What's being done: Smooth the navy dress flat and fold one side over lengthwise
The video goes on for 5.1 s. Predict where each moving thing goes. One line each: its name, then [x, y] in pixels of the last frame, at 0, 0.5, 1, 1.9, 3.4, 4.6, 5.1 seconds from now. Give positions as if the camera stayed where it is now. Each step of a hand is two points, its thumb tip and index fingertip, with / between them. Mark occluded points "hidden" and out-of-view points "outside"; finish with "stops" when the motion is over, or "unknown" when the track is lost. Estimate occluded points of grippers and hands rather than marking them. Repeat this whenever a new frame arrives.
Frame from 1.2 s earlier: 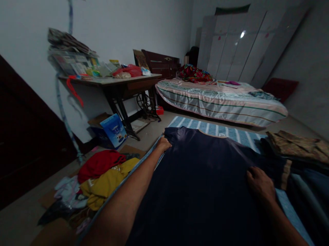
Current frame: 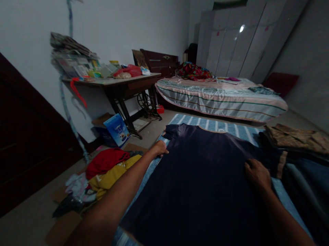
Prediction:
navy dress with cream and tan panels: [199, 184] [198, 185] [202, 183] [215, 183] [194, 169] stops
right hand: [247, 163]/[247, 161] [233, 162]/[233, 160] [170, 162]/[168, 156] [176, 148]/[174, 147] [205, 154]/[205, 153] [243, 152]/[241, 151] [244, 148]/[242, 148]

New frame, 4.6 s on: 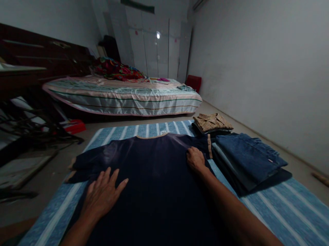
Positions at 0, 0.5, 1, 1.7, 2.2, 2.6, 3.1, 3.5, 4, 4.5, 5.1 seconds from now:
left hand: [123, 182]/[116, 171] [126, 179]/[116, 171] [124, 167]/[116, 160] [126, 146]/[124, 146] [125, 145]/[124, 143] [125, 145]/[124, 142] [125, 144]/[123, 142] [126, 144]/[125, 143] [125, 166]/[116, 160] [120, 179]/[110, 171] [148, 189]/[139, 176]
right hand: [187, 154]/[186, 153] [188, 149]/[186, 149] [180, 154]/[178, 152] [182, 152]/[182, 152] [172, 141]/[172, 141] [174, 139]/[175, 139] [177, 147]/[178, 144] [191, 155]/[188, 152] [195, 166]/[195, 160] [198, 177]/[199, 168] [163, 191]/[168, 172]

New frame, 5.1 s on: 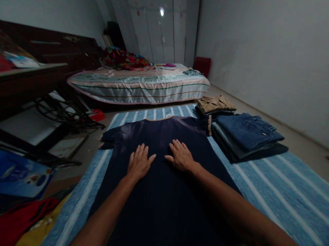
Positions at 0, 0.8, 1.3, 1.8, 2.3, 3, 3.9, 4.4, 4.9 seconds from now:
left hand: [154, 156]/[147, 148] [168, 159]/[166, 148] [170, 159]/[166, 148] [169, 158]/[166, 149] [175, 137]/[175, 130] [179, 135]/[174, 130] [183, 148]/[177, 139] [197, 195]/[193, 177] outside/[192, 216]
right hand: [165, 156]/[170, 145] [162, 162]/[167, 150] [177, 154]/[184, 145] [192, 151]/[200, 143] [175, 129]/[177, 128] [182, 134]/[181, 130] [198, 145]/[198, 138] [209, 169]/[206, 160] [226, 191]/[222, 179]

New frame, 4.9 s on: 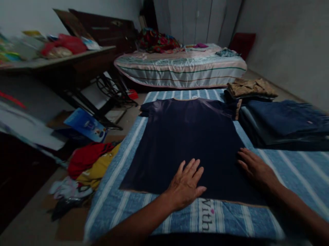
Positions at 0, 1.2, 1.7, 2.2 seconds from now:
left hand: [205, 190]/[204, 170] [186, 204]/[193, 194] unknown
right hand: [238, 163]/[236, 155] [265, 185]/[262, 178] [260, 184]/[257, 182] [269, 177]/[262, 182]

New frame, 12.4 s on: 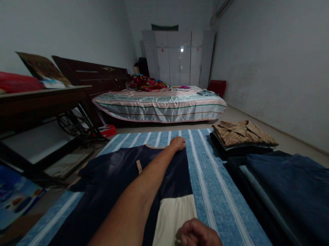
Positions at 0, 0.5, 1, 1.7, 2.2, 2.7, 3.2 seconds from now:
navy dress with cream and tan panels: [144, 198] [145, 198] [145, 199] [143, 223] outside outside outside
left hand: [185, 145]/[185, 145] [185, 146]/[186, 147] [189, 155]/[189, 151] [196, 181]/[192, 166] [176, 237]/[177, 225] outside/[178, 239] outside

